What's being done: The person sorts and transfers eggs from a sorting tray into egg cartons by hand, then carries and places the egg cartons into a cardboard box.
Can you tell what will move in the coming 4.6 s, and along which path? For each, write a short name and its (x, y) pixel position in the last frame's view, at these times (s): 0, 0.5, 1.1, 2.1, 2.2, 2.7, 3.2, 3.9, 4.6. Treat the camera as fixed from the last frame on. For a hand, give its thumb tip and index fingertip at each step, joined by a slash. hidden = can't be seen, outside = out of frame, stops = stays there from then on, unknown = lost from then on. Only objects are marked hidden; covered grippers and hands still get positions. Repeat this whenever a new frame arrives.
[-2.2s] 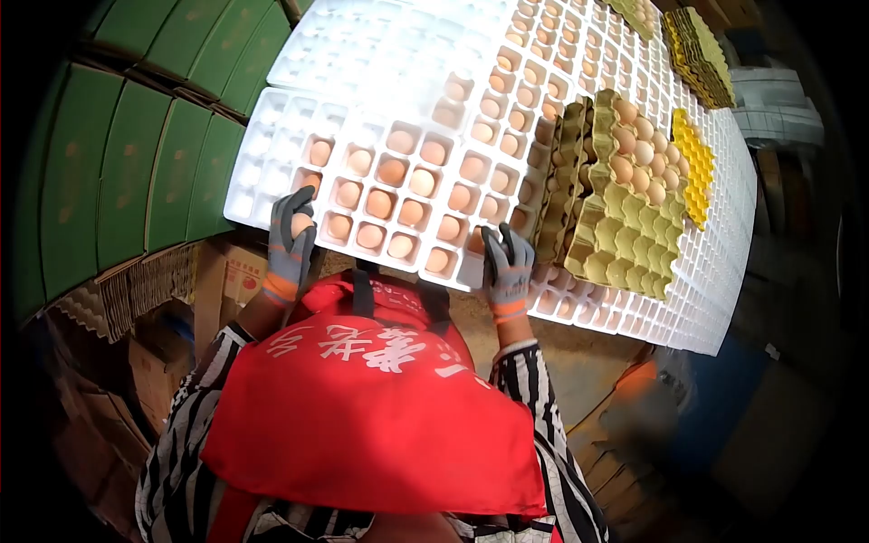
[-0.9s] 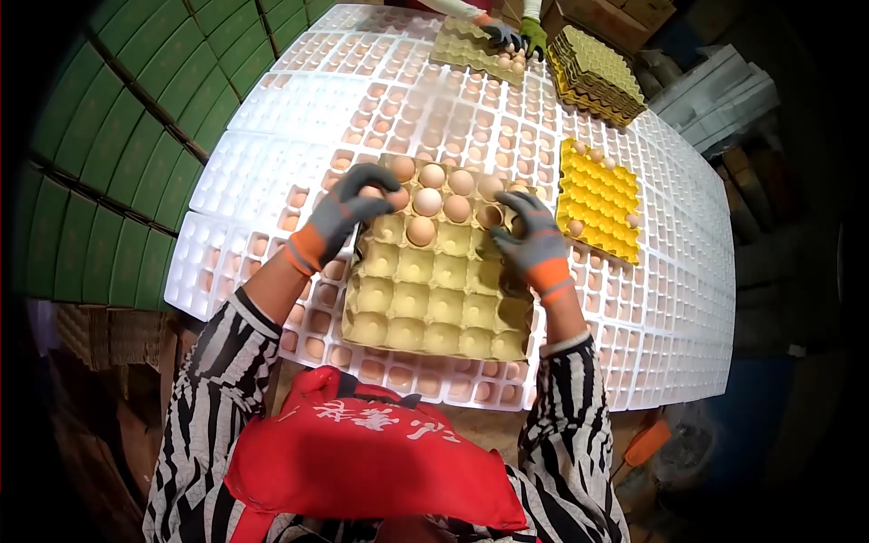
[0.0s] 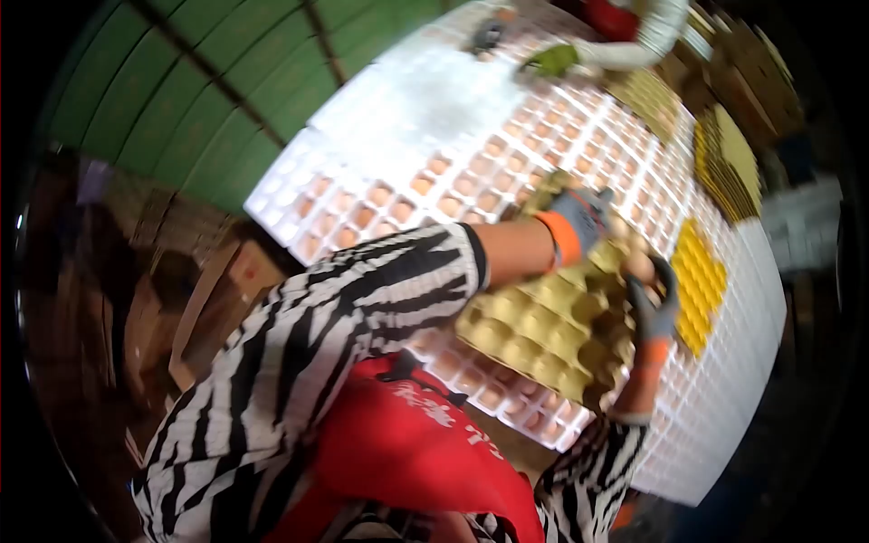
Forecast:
handful of brown eggs: (396, 227) (279, 223) (259, 204) hidden hidden hidden hidden hidden hidden
handful of brown eggs: (638, 265) (341, 235) hidden hidden hidden hidden hidden hidden hidden
handful of brown eggs: hidden hidden hidden hidden (566, 220) (577, 194) (454, 170) (322, 160) (273, 159)
handful of brown eggs: hidden hidden hidden hidden (656, 263) (666, 255) (624, 227) (350, 169) hidden
left hand: (586, 242)/(588, 222) (288, 236)/(281, 214) (256, 208)/(257, 185) (548, 233)/(570, 212) (557, 231)/(572, 212) (566, 202)/(584, 186) (597, 204)/(597, 200) (322, 169)/(321, 151) (282, 160)/(282, 139)
right hand: (631, 280)/(648, 260) (334, 249)/(350, 214) (284, 179)/(282, 166) (648, 279)/(663, 242) (653, 275)/(668, 245) (662, 260)/(667, 235) (618, 239)/(631, 215) (342, 179)/(359, 156) (396, 158)/(403, 142)

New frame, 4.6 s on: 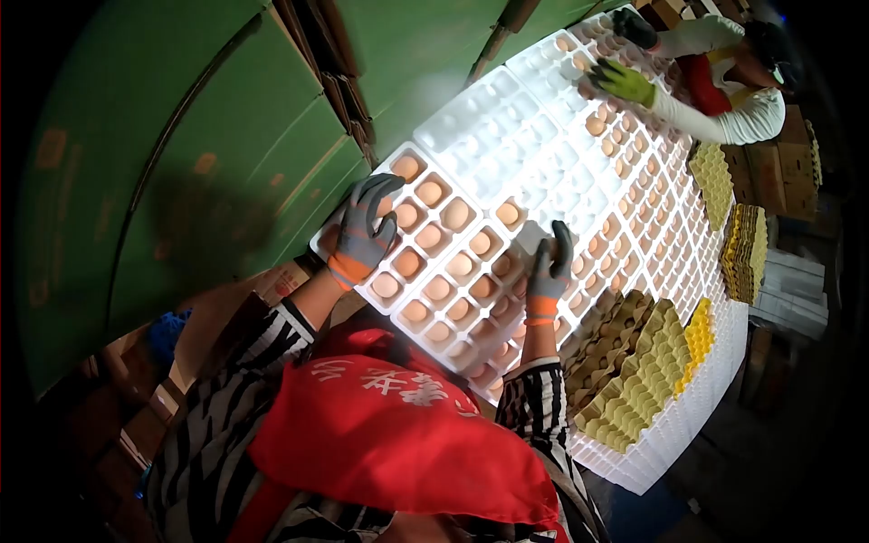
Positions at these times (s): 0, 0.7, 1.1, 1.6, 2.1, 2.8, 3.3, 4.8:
olive pulp egg tray: (641, 377) (641, 377) (642, 376) (631, 450) (622, 450) stops
handful of brown eggs: hidden hidden hidden (600, 422) (605, 406) (541, 342) (468, 271) hidden
handful of brown eggs: hidden hidden hidden hidden (610, 423) (641, 386) (624, 381) hidden
left hand: (395, 211)/(401, 179) (513, 300)/(521, 265) (608, 428)/(621, 383) (593, 421)/(621, 407) (601, 412)/(610, 390) (620, 356)/(623, 348) (470, 291)/(476, 259) (471, 150)/(481, 129)
right hand: (544, 242)/(553, 223) (597, 369)/(617, 352) (638, 438)/(643, 431) (614, 492)/(621, 492) (610, 430)/(622, 414) (634, 392)/(649, 376) (613, 389)/(636, 370) (548, 220)/(567, 200)

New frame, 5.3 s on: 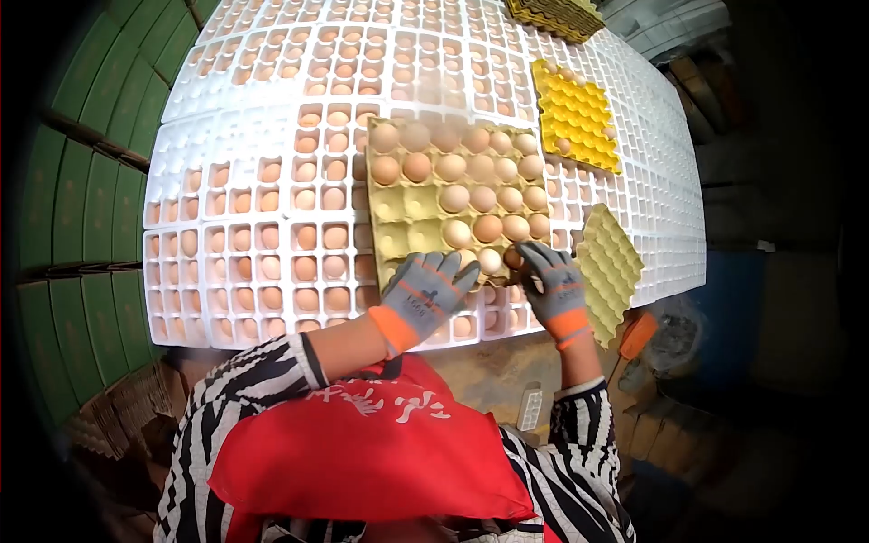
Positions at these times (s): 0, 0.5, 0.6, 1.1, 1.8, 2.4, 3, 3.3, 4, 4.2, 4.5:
handful of brown eggs: (464, 261) (466, 258) (446, 237) (428, 210) (401, 169) (191, 147) hidden hidden hidden hidden hidden
handful of brown eggs: (516, 257) (495, 264) (494, 264) (492, 231) (513, 211) (210, 147) hidden hidden hidden hidden hidden
handful of brown eggs: hidden hidden hidden hidden hidden hidden hidden hidden (527, 231) (495, 209) (465, 195)
left hand: (460, 297)/(464, 268) (470, 268)/(470, 241) (457, 249)/(458, 225) (467, 233)/(474, 212) (393, 190)/(393, 164) (192, 152)/(191, 141) (155, 157)/(151, 142) (170, 154)/(167, 142) (525, 237)/(529, 220) (507, 200)/(508, 187) (486, 209)/(496, 188)
right hand: (524, 277)/(521, 247) (506, 280)/(507, 251) (499, 276)/(502, 246) (501, 242)/(502, 216) (508, 226)/(514, 195) (211, 153)/(215, 135) (226, 175)/(218, 151) (244, 240)/(231, 204) (564, 251)/(572, 229) (548, 240)/(555, 211) (551, 246)/(556, 216)

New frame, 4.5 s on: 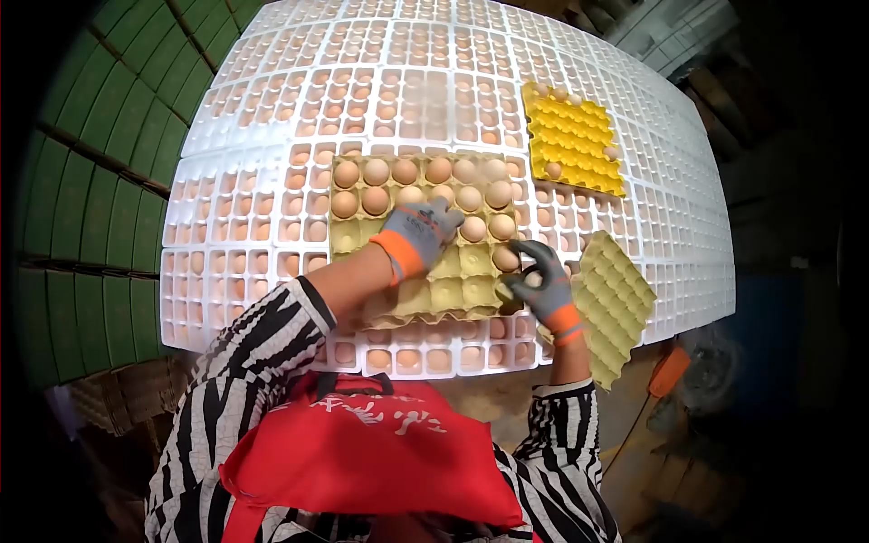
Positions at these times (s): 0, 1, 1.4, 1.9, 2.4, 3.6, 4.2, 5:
handful of brown eggs: (404, 224) (308, 189) hidden hidden hidden hidden hidden hidden
handful of brown eggs: (531, 278) (455, 188) (211, 176) (229, 174) hidden hidden hidden hidden
handful of brown eggs: hidden hidden hidden hidden hidden (359, 186) (238, 191) hidden
handful of brown eggs: hidden hidden hidden hidden hidden (495, 197) (323, 155) (278, 125)
left hand: (441, 239)/(453, 217) (316, 207)/(304, 173) (179, 217)/(172, 205) (174, 172)/(167, 157) (202, 166)/(203, 152) (362, 192)/(360, 168) (248, 192)/(238, 177) (237, 144)/(233, 125)
right hand: (515, 276)/(520, 243) (445, 201)/(439, 170) (205, 189)/(215, 170) (219, 153)/(223, 149) (231, 157)/(229, 140) (480, 205)/(480, 170) (317, 169)/(324, 141) (270, 120)/(274, 107)

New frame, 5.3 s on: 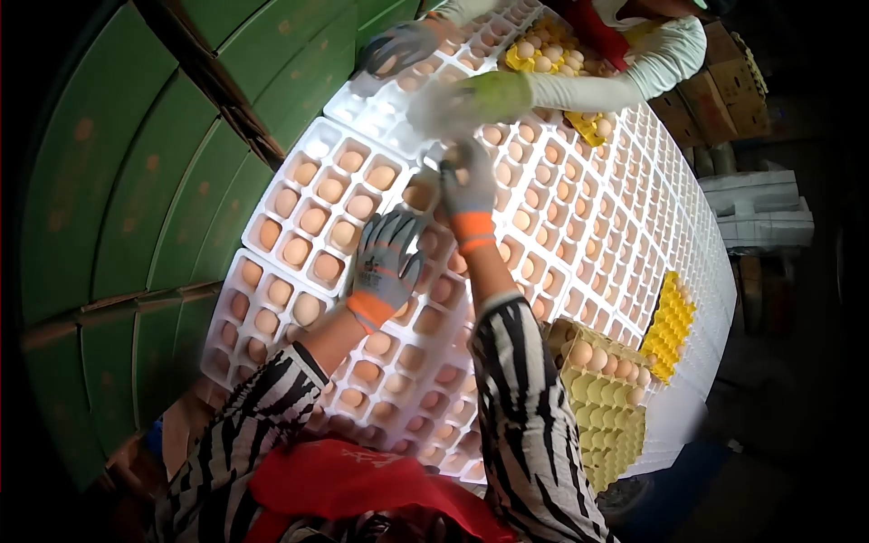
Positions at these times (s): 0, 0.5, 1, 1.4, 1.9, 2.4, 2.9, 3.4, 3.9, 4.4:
stack of pulp trays with eggs: (602, 405) (602, 405) (602, 405) (602, 405) (602, 405) (602, 405) (602, 405) (579, 403) (573, 461) outside
brown egg: hidden hidden (587, 362) (516, 358) hidden hidden hidden hidden hidden hidden
brown egg: hidden hidden (617, 377) (621, 372) (542, 362) hidden hidden hidden hidden hidden
left hand: (417, 247)/(421, 214) (439, 277)/(443, 247) (577, 372)/(596, 354) (511, 368)/(507, 331) (330, 155)/(322, 122) (342, 226)/(332, 186) (367, 245)/(365, 214) (505, 392)/(516, 382) (495, 445)/(503, 420) outside/(439, 540)
right hand: (448, 170)/(460, 142) (546, 414)/(545, 379) (631, 423)/(642, 406) (620, 382)/(634, 361) (551, 377)/(556, 342) (399, 155)/(408, 129) (590, 446)/(600, 422) (625, 395)/(609, 381) (629, 458)/(612, 437) (622, 516)/(592, 491)

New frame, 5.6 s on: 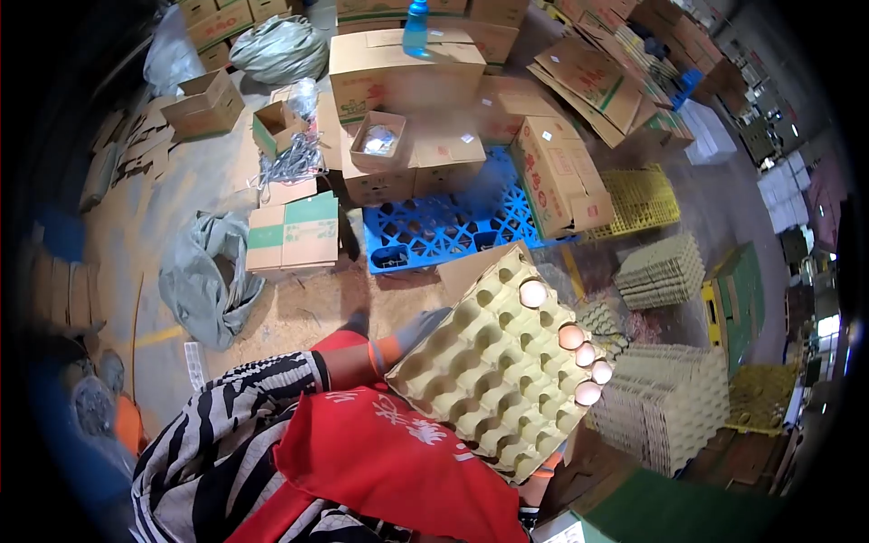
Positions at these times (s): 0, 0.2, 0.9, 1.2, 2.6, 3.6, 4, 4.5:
stack of pulp trays with eggs: (500, 364) (495, 320) (454, 144) (457, 133) (449, 139) stops
left hand: (439, 342)/(456, 314) (426, 291)/(439, 272) (409, 143)/(418, 145) (418, 128)/(434, 132) (431, 182)/(429, 188) (384, 338)/(386, 336) (387, 481)/(389, 477) outside

